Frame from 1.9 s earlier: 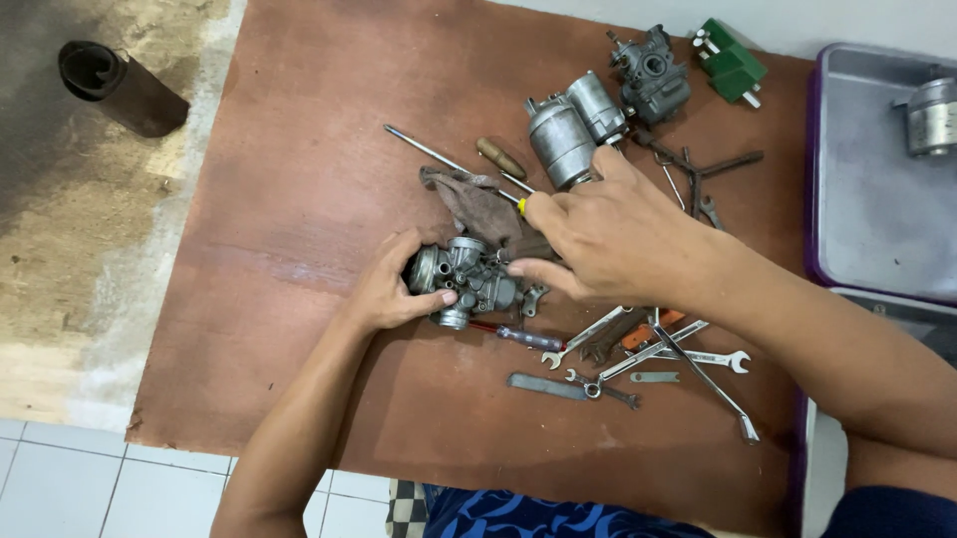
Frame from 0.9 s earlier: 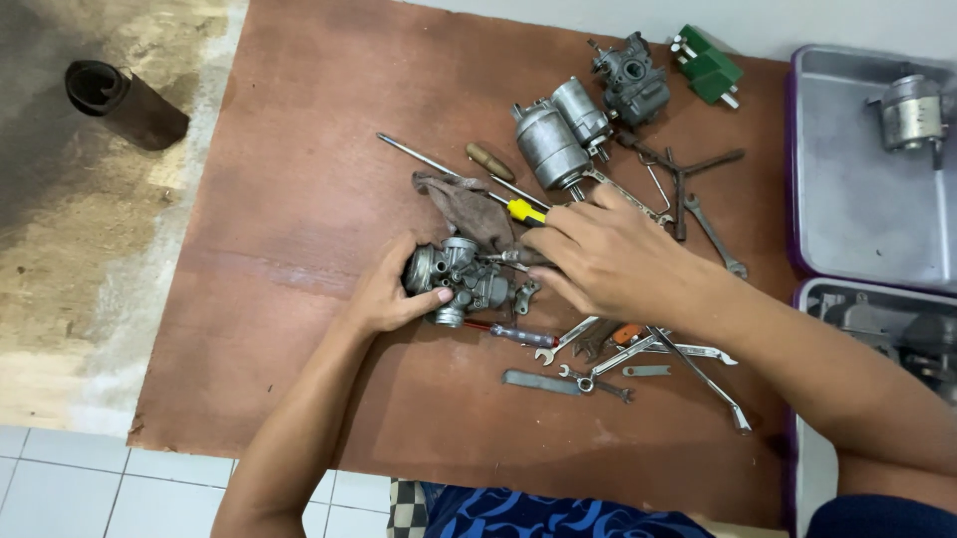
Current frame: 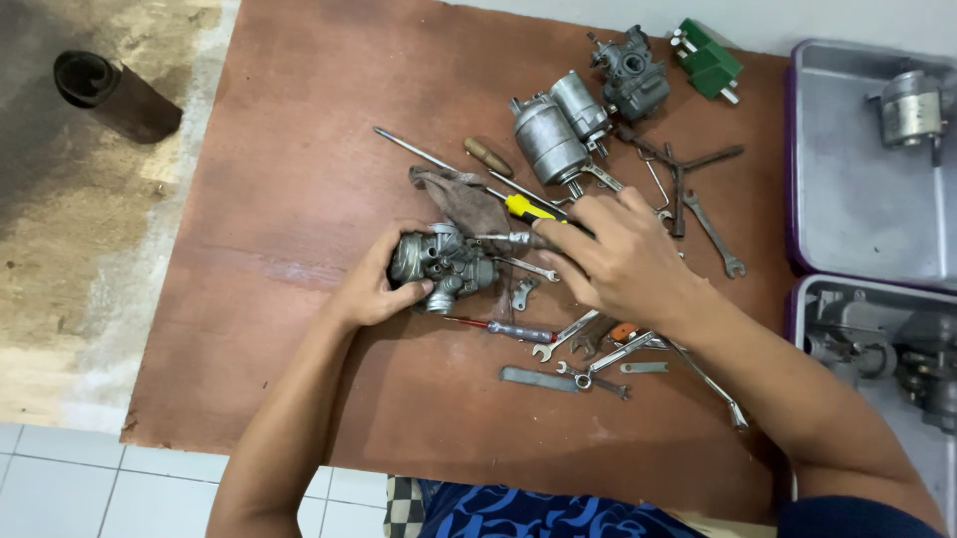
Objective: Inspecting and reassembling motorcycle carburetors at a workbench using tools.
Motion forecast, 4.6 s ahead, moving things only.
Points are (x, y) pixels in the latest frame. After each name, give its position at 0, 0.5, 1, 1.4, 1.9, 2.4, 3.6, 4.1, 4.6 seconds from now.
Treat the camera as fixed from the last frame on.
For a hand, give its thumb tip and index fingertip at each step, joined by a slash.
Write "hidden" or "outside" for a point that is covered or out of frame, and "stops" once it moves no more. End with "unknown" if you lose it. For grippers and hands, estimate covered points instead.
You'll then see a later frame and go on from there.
dark brown-handled screwdriver: (528, 239) (501, 252) (488, 254) (493, 250) (479, 262) (473, 263) (500, 240) (497, 250) (488, 252)
right hand: (538, 256)/(537, 226) (522, 255)/(509, 235) (514, 253)/(497, 234) (513, 253)/(514, 230) (521, 267)/(513, 241) (523, 273)/(526, 238) (533, 223)/(526, 218) (524, 249)/(513, 239) (514, 256)/(513, 245)

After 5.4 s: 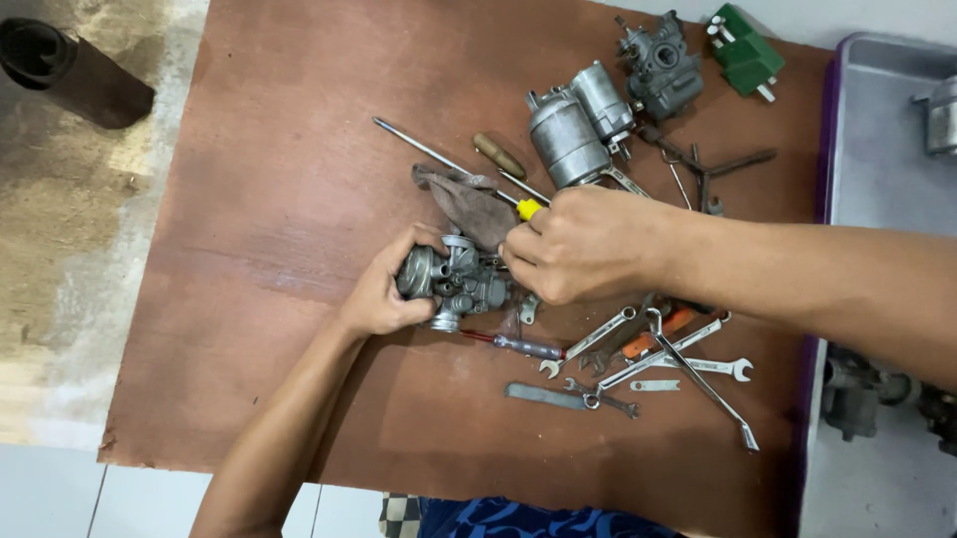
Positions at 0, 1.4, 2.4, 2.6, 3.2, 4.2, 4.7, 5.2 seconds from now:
large silver carburetor: (453, 279) (452, 273) (435, 259) (435, 259) (457, 280) (461, 268) (447, 281) (468, 321)
dark brown-handled screwdriver: (499, 260) (565, 243) stops
left hand: (440, 303)/(446, 252) (432, 296)/(451, 232) (404, 271)/(429, 197) (395, 267)/(422, 194) (415, 241)/(443, 251) (406, 244)/(474, 291) (439, 251)/(479, 310) (463, 267)/(481, 319)
right hand: (528, 259)/(528, 252) (491, 319)/(509, 276) (494, 308)/(495, 269) (492, 307)/(492, 266) (508, 300)/(523, 255) (526, 297)/(526, 233) (512, 332)/(487, 241) (533, 381)/(503, 287)

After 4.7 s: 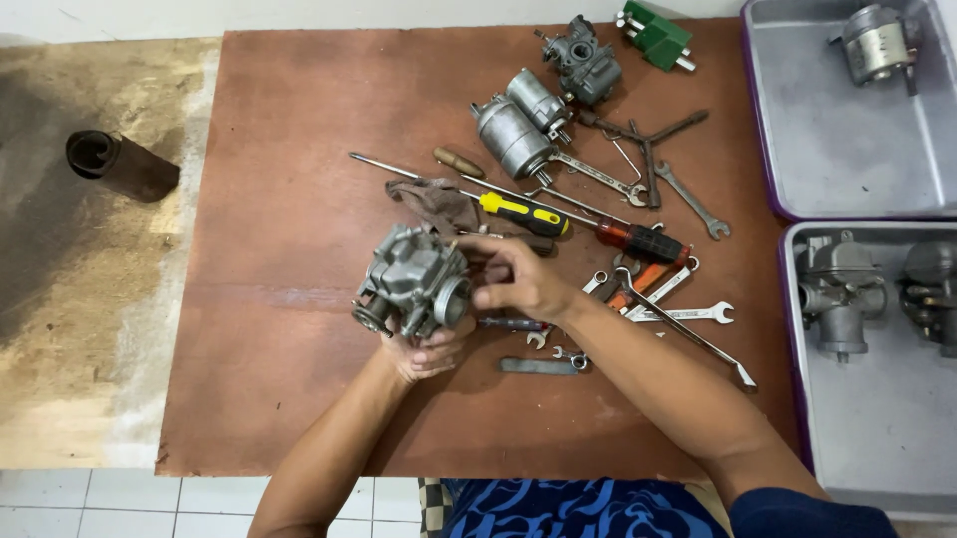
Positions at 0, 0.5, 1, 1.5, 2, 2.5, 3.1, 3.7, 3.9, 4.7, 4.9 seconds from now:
large silver carburetor: (414, 281) (432, 310) (469, 260) (576, 259) (699, 305) (873, 396) (932, 411) (953, 415) outside stops
left hand: (410, 260)/(454, 305) (432, 269)/(455, 311) (458, 261)/(491, 295) (537, 245)/(557, 253) (707, 250)/(715, 264) (780, 285)/(784, 273) (767, 269)/(777, 270) (755, 267)/(769, 271) (745, 262)/(760, 263) (607, 209)/(614, 172) (546, 209)/(552, 168)
right hand: (467, 309)/(438, 238) (489, 345)/(450, 270) (516, 300)/(504, 225) (619, 318)/(638, 243) (747, 369)/(810, 308) (906, 439)/outside (928, 436)/outside (952, 442)/outside outside (759, 257)/(792, 203) (676, 170)/(694, 115)

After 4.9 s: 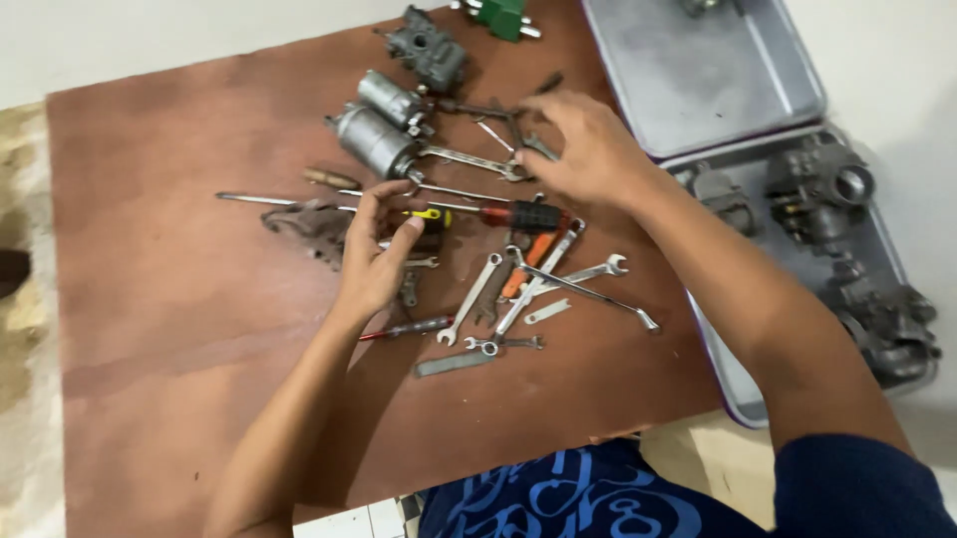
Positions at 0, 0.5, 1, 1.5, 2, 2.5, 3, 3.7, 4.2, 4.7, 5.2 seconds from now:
small dark gray carburetor: (426, 51) (426, 51) (416, 62) (379, 129) (290, 309) (281, 313) (281, 312) (244, 312) (271, 306) (260, 301) (258, 295)
red tester screwdriver with clear handle: (407, 329) (407, 329) (407, 329) (407, 329) (407, 329) (407, 329) (407, 329) (407, 329) (396, 336) (414, 295) (441, 306)
left hand: (415, 227)/(409, 186) (300, 265)/(287, 231) (333, 264)/(317, 237) (289, 260)/(262, 234) (168, 279)/(183, 257) (155, 283)/(236, 245) (133, 288)/(218, 242) (160, 279)/(230, 244) (235, 271)/(273, 248) (256, 292)/(285, 261) (284, 314)/(293, 267)
right hand: (525, 158)/(527, 103) (436, 94)/(438, 25) (432, 93)/(423, 48) (411, 173)/(401, 117) (344, 324)/(308, 300) (349, 327)/(299, 287) (341, 273)/(286, 264) (323, 273)/(302, 256) (417, 346)/(417, 319) (434, 307)/(433, 290) (458, 306)/(459, 291)

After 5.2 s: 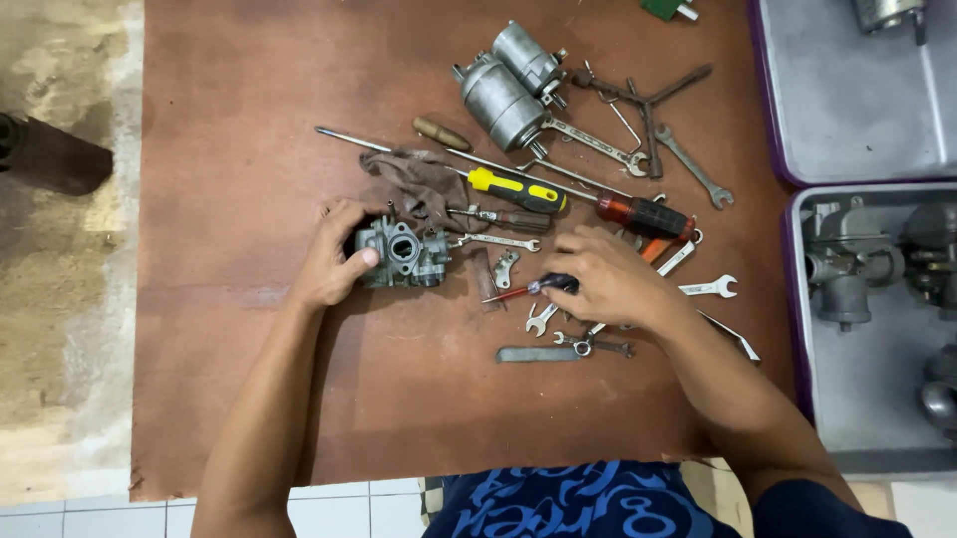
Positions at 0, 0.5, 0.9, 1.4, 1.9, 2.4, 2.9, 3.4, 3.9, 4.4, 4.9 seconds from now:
large silver carburetor: (939, 389) (939, 389) (939, 389) (939, 389) (939, 389) (939, 389) (939, 389) outside outside (670, 236) (525, 252)
small dark gray carburetor: (401, 253) (404, 252) (407, 247) (404, 252) (428, 249) stops
red tester screwdriver with clear handle: (534, 288) (529, 281) (505, 270) (548, 284) stops
left hand: (381, 263)/(389, 213) (361, 252)/(387, 211) (365, 252)/(390, 210) (370, 256)/(390, 210) (322, 225)/(347, 190) (542, 198)/(545, 163) (810, 267)/(838, 208) (893, 319)/(941, 259) (877, 389)/outside (641, 283)/(662, 187) (535, 302)/(484, 237)
right hand: (550, 292)/(553, 276) (552, 289)/(550, 272) (528, 263)/(530, 245) (529, 236)/(528, 211) (647, 254)/(653, 226) (786, 326)/(806, 300) (878, 352)/(918, 322) outside (927, 372)/outside (670, 292)/(735, 202) (531, 304)/(543, 228)

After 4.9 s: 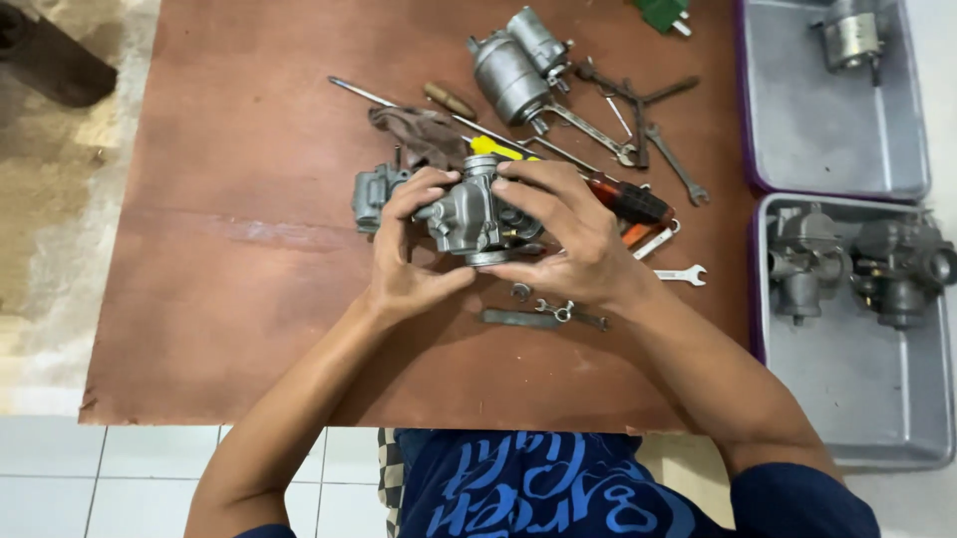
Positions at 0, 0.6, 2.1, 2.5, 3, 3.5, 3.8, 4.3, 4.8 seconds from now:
large silver carburetor: (481, 214) (421, 191) (408, 175) (437, 168) (453, 178) (463, 235) (454, 284) (433, 306) (430, 320)
left hand: (487, 264)/(441, 191) (435, 230)/(364, 134) (394, 186)/(328, 130) (387, 161)/(372, 144) (356, 161)/(406, 172) (403, 264)/(394, 236) (452, 350)/(391, 289) (444, 355)/(406, 318) (445, 364)/(402, 341)
right hand: (480, 260)/(499, 181) (480, 198)/(477, 148) (512, 212)/(501, 189) (458, 232)/(538, 117) (489, 219)/(542, 109) (510, 240)/(521, 151) (491, 290)/(479, 206) (460, 315)/(439, 232) (460, 300)/(437, 230)

